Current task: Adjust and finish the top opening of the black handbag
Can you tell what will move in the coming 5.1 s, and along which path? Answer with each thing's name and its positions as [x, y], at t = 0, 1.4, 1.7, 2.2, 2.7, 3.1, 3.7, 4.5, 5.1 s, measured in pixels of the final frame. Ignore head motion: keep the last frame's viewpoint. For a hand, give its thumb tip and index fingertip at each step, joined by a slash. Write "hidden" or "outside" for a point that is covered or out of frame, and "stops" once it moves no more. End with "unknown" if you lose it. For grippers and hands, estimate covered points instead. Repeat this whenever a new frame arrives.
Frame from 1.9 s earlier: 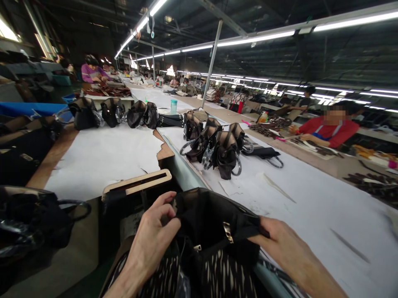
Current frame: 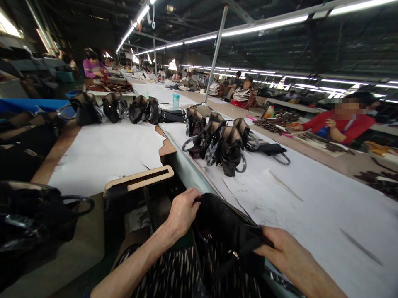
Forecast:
black handbag with gold hardware: [228, 242] [230, 262] [230, 272] outside [229, 295] [223, 290] [224, 294] [223, 295] outside
left hand: [198, 203]/[202, 201] [204, 230]/[219, 226] [204, 242]/[214, 234] [206, 265]/[209, 246] [200, 270]/[207, 250] [194, 266]/[201, 255] [195, 272]/[202, 256] [194, 271]/[210, 268] [200, 272]/[215, 282]
right hand: [252, 243]/[258, 252] [270, 255]/[265, 250] [280, 268]/[278, 267] [295, 289]/[267, 254] [273, 287]/[255, 266] [272, 293]/[253, 265] [268, 269]/[265, 274] [262, 259]/[265, 275] [258, 262]/[252, 266]

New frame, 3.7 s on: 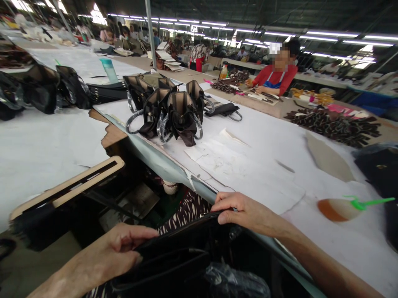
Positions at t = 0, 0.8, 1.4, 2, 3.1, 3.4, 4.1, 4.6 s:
black handbag with gold hardware: [179, 263] [177, 266] [180, 268] [177, 272] [199, 243] [200, 246] [199, 241] [206, 234]
left hand: [146, 262]/[160, 237] [142, 264]/[165, 247] [147, 263]/[167, 261] [146, 268]/[165, 263] [172, 211]/[182, 210] [175, 213]/[183, 211] [175, 209]/[186, 203] [170, 200]/[181, 196]
right hand: [217, 221]/[216, 225] [213, 213]/[217, 224] [210, 218]/[208, 221] [204, 222]/[209, 231] [213, 204]/[219, 216] [210, 205]/[217, 215] [195, 200]/[204, 211] [199, 194]/[203, 206]

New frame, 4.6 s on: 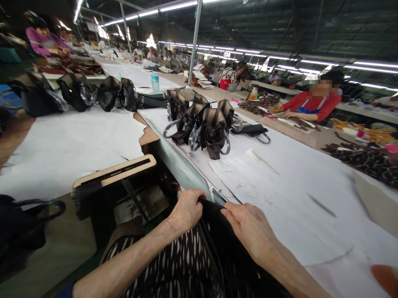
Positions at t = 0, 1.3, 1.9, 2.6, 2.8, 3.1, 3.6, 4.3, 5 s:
black handbag with gold hardware: [231, 252] [229, 240] [230, 238] [234, 243] [235, 243] [226, 237] [191, 221] [212, 253] [211, 254]
left hand: [197, 207]/[207, 206] [202, 198]/[204, 202] [203, 193]/[207, 181] [205, 196]/[210, 184] [205, 192]/[209, 184] [193, 209]/[191, 198] [167, 211]/[171, 209] [183, 228]/[188, 219] [181, 220]/[187, 217]
right hand: [226, 209]/[229, 222] [223, 194]/[225, 204] [219, 195]/[219, 196] [216, 198]/[214, 197] [213, 197]/[211, 199] [213, 187]/[214, 191] [216, 199]/[224, 202] [236, 230]/[246, 237] [234, 230]/[246, 238]

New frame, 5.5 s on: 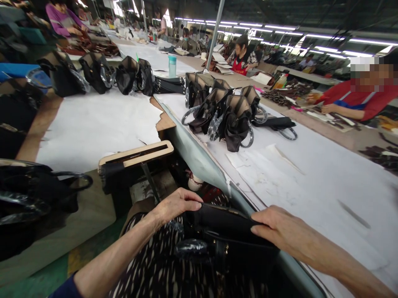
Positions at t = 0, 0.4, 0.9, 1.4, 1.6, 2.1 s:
black handbag with gold hardware: [229, 247] [228, 242] [232, 244] [232, 244] [231, 244] [239, 245]
left hand: [201, 208]/[204, 208] [200, 204]/[211, 203] [203, 210]/[219, 211] [223, 212]/[226, 214] [222, 210]/[224, 215] [227, 217]/[239, 214]

